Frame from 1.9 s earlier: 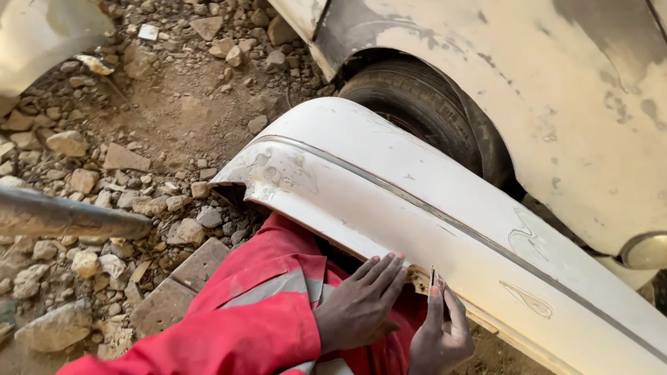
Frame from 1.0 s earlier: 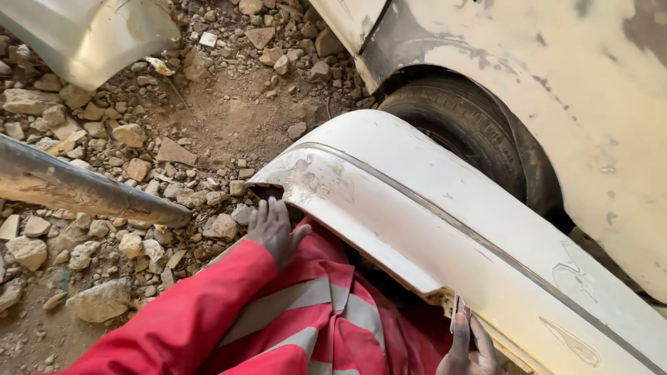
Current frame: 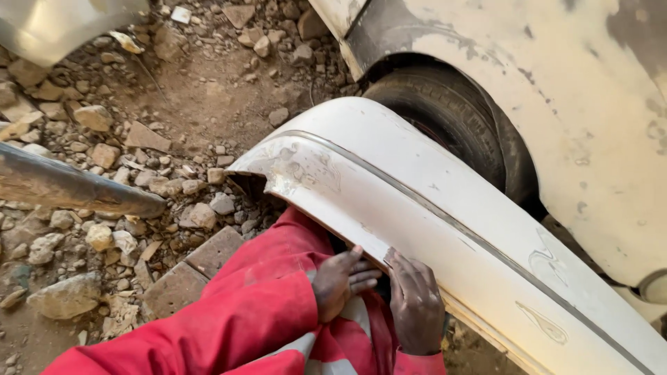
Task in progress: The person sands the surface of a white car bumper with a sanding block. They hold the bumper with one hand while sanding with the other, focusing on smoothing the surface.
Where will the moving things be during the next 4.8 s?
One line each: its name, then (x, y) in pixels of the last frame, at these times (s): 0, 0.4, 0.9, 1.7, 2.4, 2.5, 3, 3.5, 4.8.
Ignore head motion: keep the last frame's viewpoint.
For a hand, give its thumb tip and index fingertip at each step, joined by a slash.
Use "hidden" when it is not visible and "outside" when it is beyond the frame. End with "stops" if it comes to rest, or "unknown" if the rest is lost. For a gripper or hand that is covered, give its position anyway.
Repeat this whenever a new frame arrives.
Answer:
small sanding block: (392, 258) (376, 245) (388, 257) (358, 234) (356, 229) (354, 229) (367, 238) (388, 256) (382, 250)
left hand: (359, 248)/(373, 255) (338, 241)/(369, 253) (339, 242)/(366, 260) (340, 240)/(366, 257) (334, 235)/(367, 256) (332, 235)/(366, 257) (333, 236)/(367, 255) (333, 230)/(369, 254) (334, 230)/(369, 254)
right hand: (393, 271)/(393, 258) (378, 263)/(370, 244) (389, 269)/(381, 253) (367, 253)/(355, 237) (362, 244)/(354, 228) (361, 244)/(352, 227) (365, 249)/(363, 236) (389, 270)/(386, 262) (385, 263)/(378, 253)

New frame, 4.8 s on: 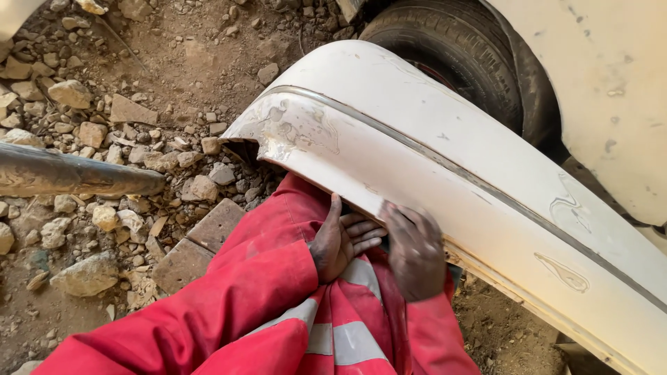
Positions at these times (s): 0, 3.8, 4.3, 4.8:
small sanding block: (387, 211) (397, 230) (369, 208) (339, 176)
left hand: (334, 193)/(374, 215) (334, 203)/(372, 215) (336, 191)/(371, 212) (335, 182)/(373, 199)
right hand: (391, 225)/(383, 216) (407, 233)/(391, 222) (379, 221)/(367, 207) (338, 187)/(335, 178)

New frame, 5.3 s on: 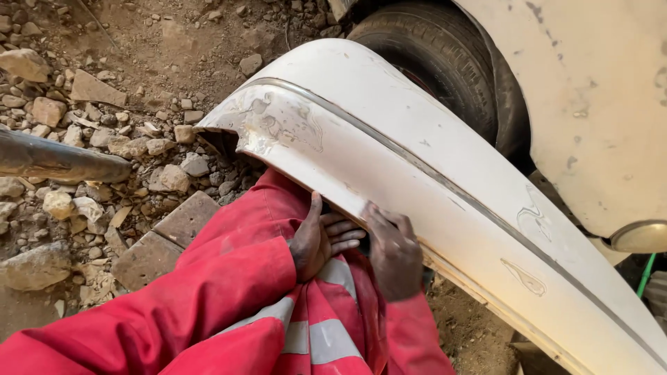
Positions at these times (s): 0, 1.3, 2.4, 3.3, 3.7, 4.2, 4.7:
small sanding block: (369, 211) (391, 229) (350, 196) (331, 179) (378, 218) (338, 186) (342, 183)
right hand: (371, 224)/(363, 210) (393, 241)/(386, 226) (351, 206)/(345, 198) (331, 191)/(328, 182) (379, 228)/(374, 218) (342, 200)/(334, 187) (342, 193)/(337, 184)

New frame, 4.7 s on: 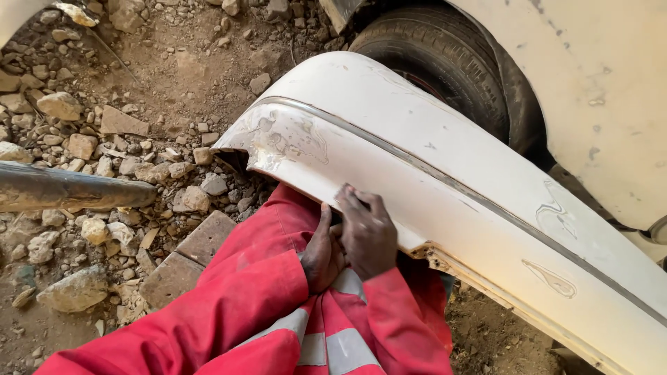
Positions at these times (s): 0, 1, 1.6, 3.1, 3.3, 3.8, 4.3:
small sanding block: (345, 195) (359, 209) (342, 198) (517, 257) (518, 254) (519, 252) (513, 253)
left hand: (328, 202)/(367, 222) (325, 207)/(362, 227) (324, 206)/(360, 226) (416, 305)/(431, 254) (411, 301)/(441, 259) (397, 288)/(419, 246) (374, 265)/(385, 229)
right hand: (346, 204)/(340, 197) (368, 224)/(356, 211) (347, 209)/(338, 202) (518, 259)/(522, 247) stops

